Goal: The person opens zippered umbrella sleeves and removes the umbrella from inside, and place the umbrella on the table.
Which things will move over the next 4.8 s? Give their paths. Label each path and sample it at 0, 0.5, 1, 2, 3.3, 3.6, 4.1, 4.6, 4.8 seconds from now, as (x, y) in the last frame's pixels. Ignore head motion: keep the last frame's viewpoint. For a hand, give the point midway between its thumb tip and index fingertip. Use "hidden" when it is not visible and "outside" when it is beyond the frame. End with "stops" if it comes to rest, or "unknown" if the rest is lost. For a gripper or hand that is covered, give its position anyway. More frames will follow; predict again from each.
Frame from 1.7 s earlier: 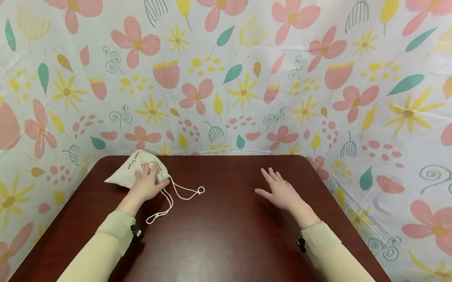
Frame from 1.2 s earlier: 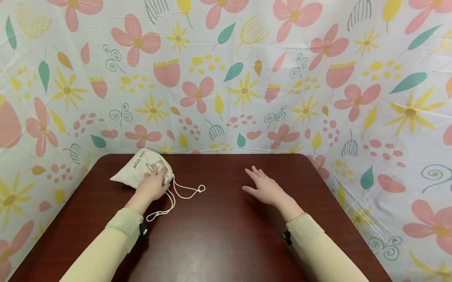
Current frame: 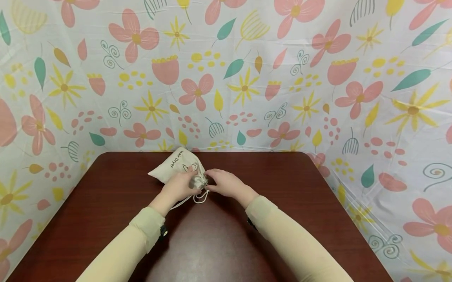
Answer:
beige drawstring bag: (179, 168) (187, 167) (198, 168) (216, 180) stops
left hand: (207, 181) (211, 181) (216, 185) (219, 202) (221, 200) stops
right hand: (212, 181) (216, 185) (222, 189) (229, 205) (228, 200) stops

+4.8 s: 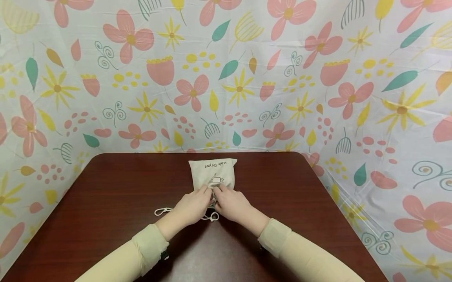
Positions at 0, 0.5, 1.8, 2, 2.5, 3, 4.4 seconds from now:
left hand: (218, 199) (218, 198) (219, 199) (218, 199) (214, 199) (211, 199) (205, 201)
right hand: (224, 199) (226, 197) (231, 200) (233, 200) (235, 201) (234, 202) (238, 203)

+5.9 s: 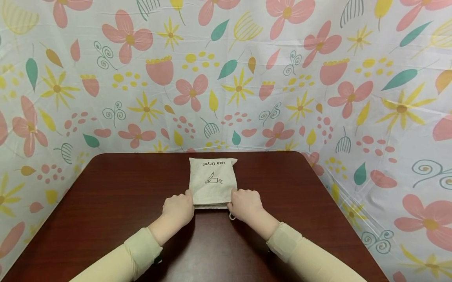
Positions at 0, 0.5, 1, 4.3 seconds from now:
beige drawstring bag: (213, 183) (213, 184) (214, 184) (205, 188)
left hand: (196, 203) (194, 205) (193, 207) (200, 176)
right hand: (242, 202) (245, 206) (250, 207) (223, 193)

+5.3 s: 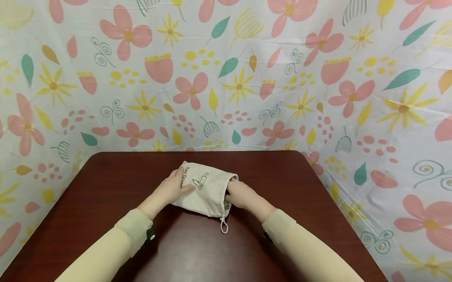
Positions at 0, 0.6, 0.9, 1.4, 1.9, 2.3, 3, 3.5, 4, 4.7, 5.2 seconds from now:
dark folded umbrella: hidden (231, 196) (232, 198) (235, 197) (239, 187) (237, 187) (234, 186) (234, 185) (234, 188) (237, 190) (238, 184)
left hand: (195, 175) (191, 173) (186, 178) (177, 195) (176, 195) (184, 171) (186, 182) (190, 193) stops
right hand: (228, 190) (230, 193) (234, 196) (237, 197) (241, 188) (237, 185) (237, 185) (237, 183) (240, 190) (243, 193) (244, 186)

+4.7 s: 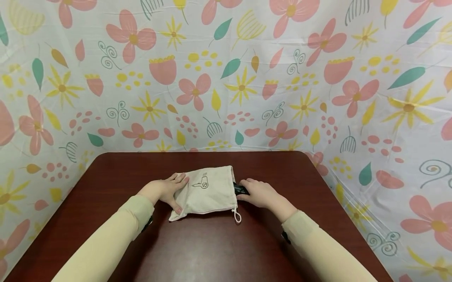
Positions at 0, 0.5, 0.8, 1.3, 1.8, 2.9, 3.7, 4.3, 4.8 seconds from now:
right hand: (246, 193) (247, 186) (248, 186) (249, 190) (248, 193) (253, 191) (255, 190) (257, 196) (257, 196)

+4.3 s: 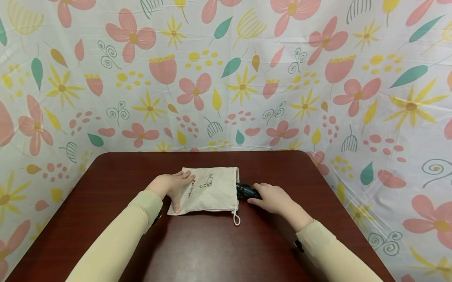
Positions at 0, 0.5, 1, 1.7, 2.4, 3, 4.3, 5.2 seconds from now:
dark folded umbrella: (246, 192) (247, 192) (247, 187) (247, 184) (250, 188) (251, 190) (252, 184) (254, 191)
right hand: (258, 196) (258, 196) (260, 190) (260, 185) (263, 191) (264, 194) (266, 185) (270, 196)

